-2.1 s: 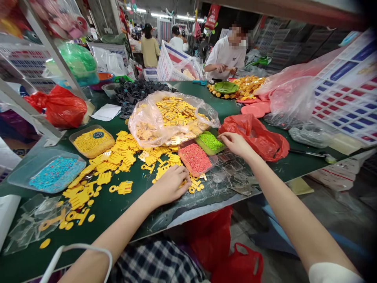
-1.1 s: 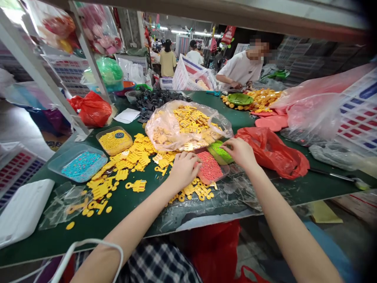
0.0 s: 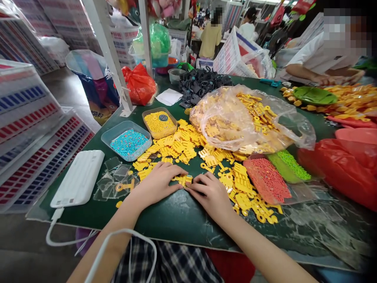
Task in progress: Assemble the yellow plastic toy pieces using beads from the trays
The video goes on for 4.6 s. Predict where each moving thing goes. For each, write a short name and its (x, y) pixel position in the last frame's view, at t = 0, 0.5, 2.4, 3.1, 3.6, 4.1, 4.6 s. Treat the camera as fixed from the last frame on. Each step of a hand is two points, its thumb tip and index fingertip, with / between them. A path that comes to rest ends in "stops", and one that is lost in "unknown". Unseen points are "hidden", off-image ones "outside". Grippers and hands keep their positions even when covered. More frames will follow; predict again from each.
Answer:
yellow plastic toy piece with ring: (184, 180) (184, 180) (190, 185) (189, 181) (190, 184) (183, 179) (184, 179)
clear plastic cover: hidden hidden hidden hidden (220, 190) (190, 178) (185, 178)
left hand: (182, 184)/(188, 177) (183, 185)/(187, 177) (201, 182)/(198, 174) (194, 179)/(193, 174) (205, 200)/(207, 179) (191, 189)/(193, 175) (186, 185)/(185, 175)
right hand: (186, 188)/(184, 187) (190, 186)/(185, 183) (343, 136)/(324, 140) (353, 235)/(343, 232) (223, 197)/(216, 187) (191, 176)/(183, 171) (190, 183)/(187, 174)

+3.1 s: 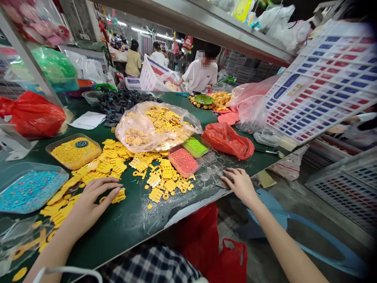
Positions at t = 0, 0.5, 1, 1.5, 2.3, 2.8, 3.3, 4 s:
yellow plastic toy piece with ring: (117, 196) (112, 198) (109, 198) (113, 197) (118, 199) (117, 197) (120, 187) (163, 113)
clear plastic cover: hidden (152, 189) (129, 194) (125, 198) (126, 200) (123, 197) (125, 187) hidden
left hand: (118, 192)/(122, 188) (127, 204)/(129, 186) (120, 203)/(121, 189) (116, 201)/(115, 193) (120, 205)/(119, 194) (118, 201)/(116, 191) (109, 189)/(112, 183) (94, 186)/(98, 177)
right hand: (221, 175)/(222, 175) (139, 194)/(138, 188) (115, 191)/(109, 190) (116, 197)/(116, 191) (121, 200)/(122, 193) (122, 197)/(120, 189) (117, 190)/(121, 191) (153, 105)/(157, 114)

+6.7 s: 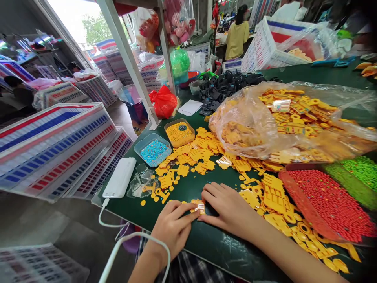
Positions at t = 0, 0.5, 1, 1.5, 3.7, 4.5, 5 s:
yellow plastic toy piece with ring: (197, 207) (195, 205) (192, 201) (195, 196) (197, 191) (200, 193) (196, 190)
left hand: (190, 215)/(203, 214) (153, 148)/(157, 146) (165, 157)/(165, 156) (164, 151)/(162, 153) (165, 147)/(162, 149) (204, 187)/(205, 187) (181, 133)/(179, 135)
right hand: (198, 214)/(205, 205) (196, 214)/(205, 203) (197, 205)/(203, 201) (198, 201)/(206, 196) (200, 200)/(208, 189) (200, 199)/(209, 192) (199, 199)/(208, 192)

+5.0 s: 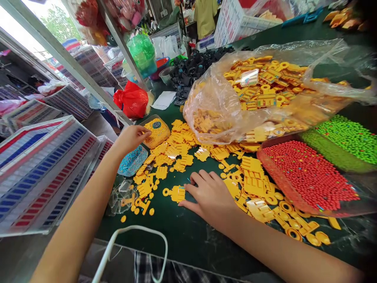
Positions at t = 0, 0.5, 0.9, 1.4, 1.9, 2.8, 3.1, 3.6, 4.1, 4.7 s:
left hand: (151, 134)/(151, 136) (153, 140)/(151, 141) (177, 180)/(179, 180) (181, 193)/(187, 189) (181, 193)/(187, 188) (355, 192)/(327, 187) (298, 185)/(302, 185) (310, 185)/(302, 186) (301, 177)/(297, 178) (300, 193)/(297, 192)
right hand: (180, 202)/(189, 192) (180, 202)/(188, 191) (180, 207)/(188, 194) (182, 205)/(189, 195) (183, 204)/(190, 195) (162, 254)/(168, 245) (161, 250)/(160, 249) (163, 250)/(158, 243) (166, 250)/(166, 245) (165, 248)/(167, 244)

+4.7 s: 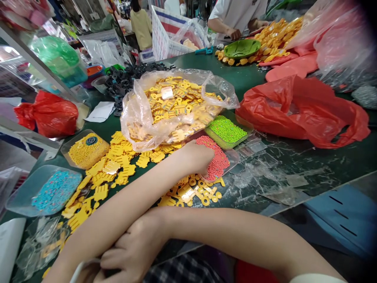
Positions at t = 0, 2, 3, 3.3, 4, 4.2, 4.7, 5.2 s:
left hand: (203, 174)/(200, 174) (123, 213)/(126, 213) (114, 212)/(122, 210) (115, 212)/(120, 213) (117, 210)/(117, 212) (118, 210)/(117, 213) (113, 212)/(115, 214) (116, 221)/(120, 223)
right hand: (99, 275)/(106, 270) (225, 126)/(233, 132) (118, 219)/(126, 217) (121, 218)/(127, 217) (119, 221)/(123, 220) (118, 221)/(122, 218) (120, 221)/(123, 216) (119, 214)/(121, 211)

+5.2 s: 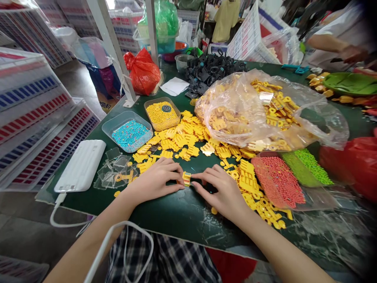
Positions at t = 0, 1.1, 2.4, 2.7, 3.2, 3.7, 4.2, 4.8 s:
clear plastic cover: hidden hidden (196, 180) (189, 177) (187, 178) stops
left hand: (186, 186)/(182, 189) (338, 176)/(324, 173) (190, 194)/(199, 161) (185, 185)/(189, 169) (185, 188)/(187, 173) (185, 183)/(185, 172) (183, 184)/(185, 173) (184, 182)/(183, 176)
right hand: (193, 182)/(189, 179) outside (196, 172)/(198, 179) (189, 168)/(194, 172) (192, 172)/(188, 165) (185, 187)/(188, 176) (186, 185)/(189, 176) (189, 187)/(191, 176)

